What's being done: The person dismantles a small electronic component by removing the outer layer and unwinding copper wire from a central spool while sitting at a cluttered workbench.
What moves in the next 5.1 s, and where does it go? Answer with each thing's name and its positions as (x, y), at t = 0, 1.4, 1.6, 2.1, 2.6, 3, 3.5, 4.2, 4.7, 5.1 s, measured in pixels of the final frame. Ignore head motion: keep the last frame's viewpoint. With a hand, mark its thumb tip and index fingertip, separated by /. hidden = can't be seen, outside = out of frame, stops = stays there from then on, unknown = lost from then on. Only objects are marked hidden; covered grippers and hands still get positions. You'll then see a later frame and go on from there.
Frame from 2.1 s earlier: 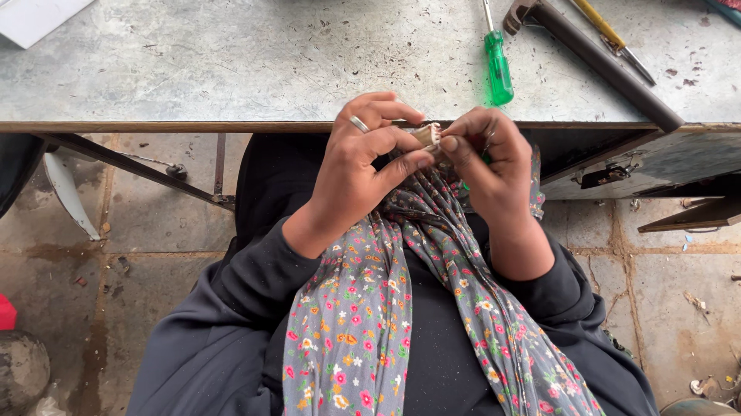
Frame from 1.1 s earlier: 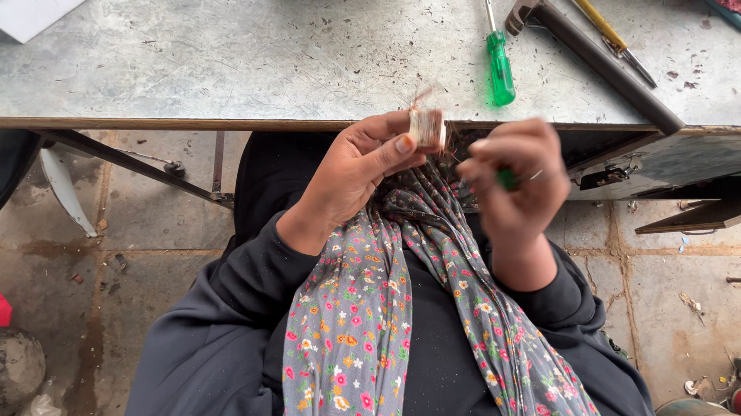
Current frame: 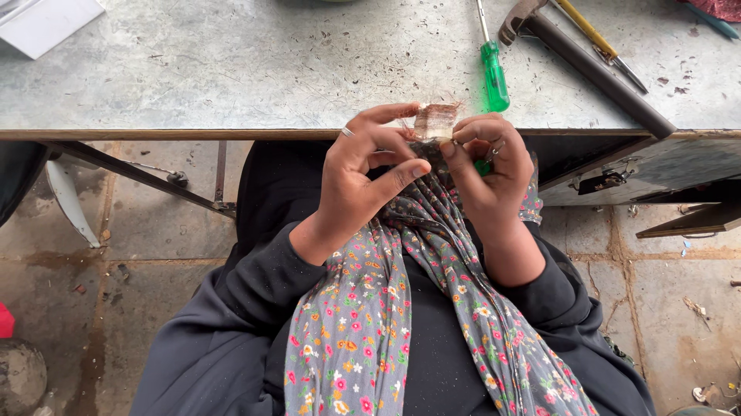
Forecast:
small spool wound with copper wire: (434, 122) (376, 156) (372, 159) (396, 155) (376, 149) (368, 142) (367, 142) (372, 144) (376, 144) (389, 145)
small green-handled screwdriver: (486, 162) (392, 180) (385, 178) (406, 147) (399, 155) (396, 149) (393, 149) (391, 141) (392, 139) (408, 149)
left hand: (424, 169)/(413, 153) (331, 153)/(383, 132) (330, 153)/(382, 139) (377, 164)/(400, 123) (381, 143)/(389, 124) (378, 134)/(392, 104) (376, 133)/(387, 111) (380, 136)/(393, 109) (383, 138)/(397, 119) (399, 142)/(413, 117)
right hand: (448, 143)/(464, 139) (422, 199)/(406, 175) (415, 201)/(397, 176) (433, 177)/(418, 143) (433, 189)/(410, 151) (431, 188)/(408, 147) (421, 186)/(404, 145) (422, 174)/(401, 132) (416, 172)/(400, 136) (415, 162)/(425, 127)

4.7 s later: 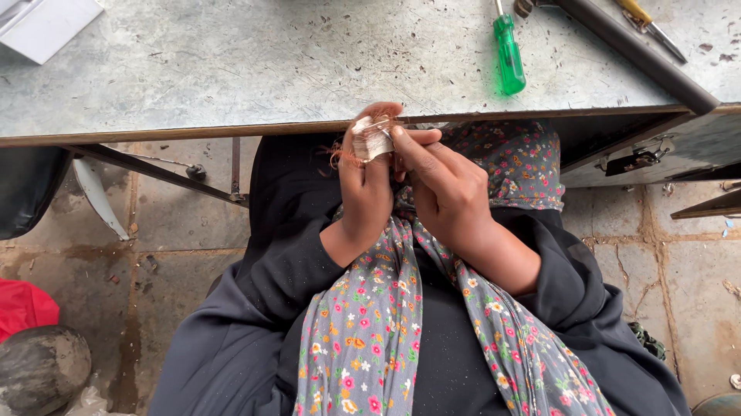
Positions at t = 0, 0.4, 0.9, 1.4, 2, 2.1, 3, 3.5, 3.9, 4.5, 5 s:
small spool wound with copper wire: (373, 138) (387, 138) (399, 138) (407, 156) (399, 144) (396, 144) (394, 156) (392, 162) (407, 163) (402, 216) (389, 220)
small green-handled screwdriver: (388, 132) (407, 141) (418, 146) (450, 185) (429, 132) (429, 136) (428, 184) (428, 208) (433, 199) (412, 272) (423, 247)
left hand: (380, 131)/(395, 110) (397, 134)/(411, 107) (406, 136)/(419, 129) (415, 160)/(422, 141) (404, 148)/(401, 116) (400, 149)/(395, 121) (404, 153)/(418, 117) (405, 157)/(422, 131) (410, 167)/(415, 131) (398, 260)/(408, 215) (399, 244)/(391, 226)
right hand: (416, 165)/(396, 129) (414, 155)/(423, 117) (425, 158)/(439, 96) (435, 168)/(447, 133) (420, 164)/(428, 113) (419, 163)/(429, 113) (415, 174)/(405, 125) (422, 181)/(400, 140) (444, 174)/(412, 136) (451, 221)/(429, 195) (444, 241)/(427, 218)

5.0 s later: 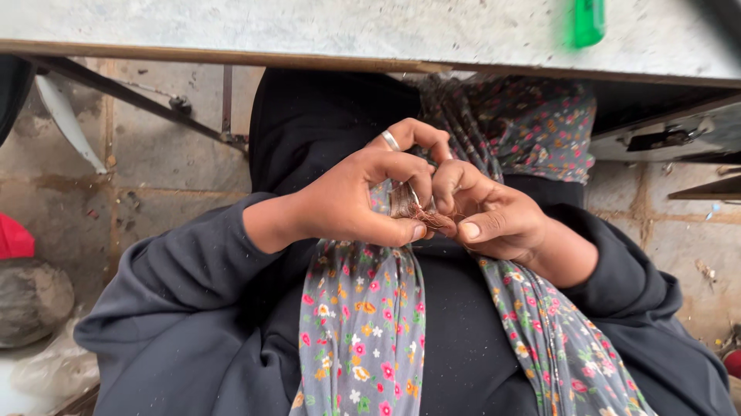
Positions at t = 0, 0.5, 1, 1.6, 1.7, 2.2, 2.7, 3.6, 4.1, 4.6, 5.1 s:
small spool wound with copper wire: (411, 203) (369, 152) (406, 155) (417, 152) (415, 156) (396, 161) (403, 163) (401, 125) (415, 111) (414, 109) (450, 46)
small green-handled screwdriver: (446, 236) (451, 213) (462, 160) (470, 155) (470, 158) (458, 179) (440, 156) (442, 131) (450, 134) (447, 143) (580, 57)
left hand: (421, 232)/(415, 212) (355, 141)/(357, 150) (396, 159)/(401, 151) (418, 176)/(408, 166) (410, 163)/(407, 156) (385, 132)/(387, 130) (396, 144)/(386, 128) (403, 143)/(405, 104) (397, 143)/(398, 83) (426, 97)/(451, 61) (441, 47)/outside
right hand: (471, 231)/(452, 203) (469, 165)/(467, 166) (443, 164)/(437, 136) (431, 167)/(438, 160) (429, 169)/(437, 164) (418, 187)/(430, 182) (421, 150)/(420, 140) (435, 121)/(421, 100) (432, 124)/(427, 129) (425, 133)/(413, 139) (521, 57)/(535, 54)

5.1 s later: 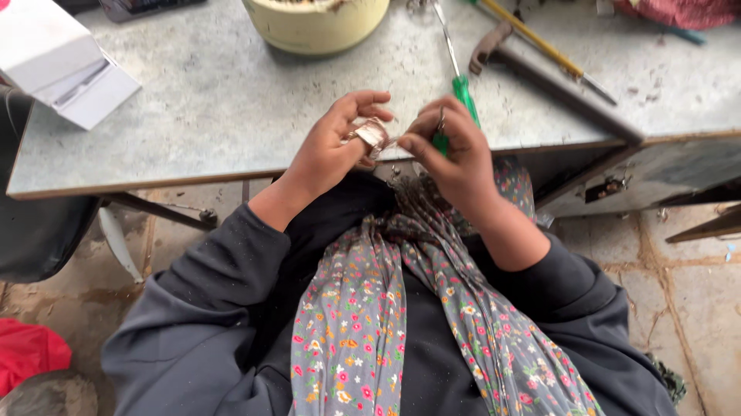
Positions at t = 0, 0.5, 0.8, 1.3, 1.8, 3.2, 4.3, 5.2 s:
small spool wound with copper wire: (370, 136) (382, 34) (359, 33) (358, 34) (365, 38) (350, 33) (370, 70) (376, 50)
small green-handled screwdriver: (440, 136) (425, 46) (413, 66) (412, 66) (396, 68) (418, 66) (442, 65) (413, 101)
left hand: (365, 138)/(385, 102) (373, 69)/(348, 10) (365, 50)/(354, 23) (352, 50)/(350, 36) (355, 48)/(359, 39) (359, 40)/(348, 40) (372, 83)/(370, 70) (368, 66)/(369, 58)
right hand: (403, 141)/(413, 137) outside outside/(392, 8) (393, 40)/(389, 29) (390, 43)/(372, 20) (375, 42)/(378, 10) (380, 28)/(381, 43) (399, 53)/(401, 34)

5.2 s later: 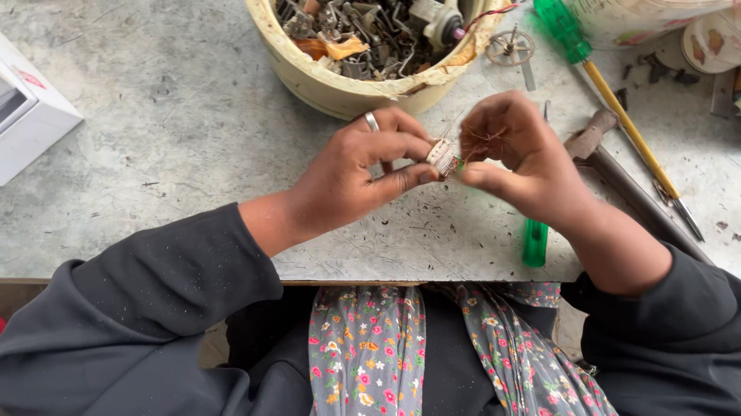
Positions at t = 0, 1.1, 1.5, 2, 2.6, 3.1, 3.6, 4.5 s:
small spool wound with copper wire: (443, 157) (448, 116) (432, 110) (440, 116) (449, 123) (461, 99) (456, 131) (447, 153)
left hand: (431, 183)/(430, 164) (391, 243)/(391, 203) (388, 247)/(380, 213) (371, 232)/(357, 199) (391, 221)/(372, 191) (454, 180)/(444, 107) (447, 164)/(453, 139) (458, 182)/(454, 160)
right hand: (475, 168)/(475, 123) (479, 112)/(488, 104) (469, 109)/(469, 107) unknown

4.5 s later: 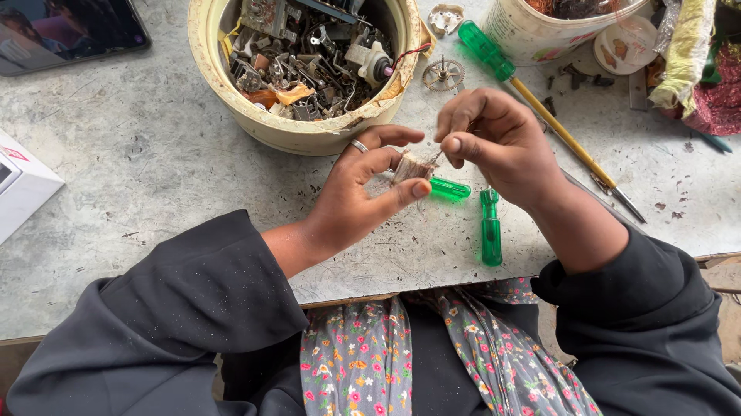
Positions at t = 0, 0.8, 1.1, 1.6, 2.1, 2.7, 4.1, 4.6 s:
small spool wound with copper wire: (413, 170) (404, 162) (407, 172) (394, 174) (394, 172) (408, 159) (390, 98) (394, 124)
left hand: (426, 195)/(422, 176) (416, 193)/(422, 160) (426, 196)/(424, 180) (419, 178)/(418, 191) (417, 189)/(412, 183) (426, 200)/(421, 170) (391, 125)/(390, 107) (387, 149)/(395, 133)
right hand: (456, 138)/(462, 133) (458, 128)/(451, 132) (443, 133)/(441, 138) (437, 141)/(436, 143) (434, 172)/(424, 143) (445, 142)/(434, 141) (450, 132)/(453, 131) (461, 115)/(449, 109)

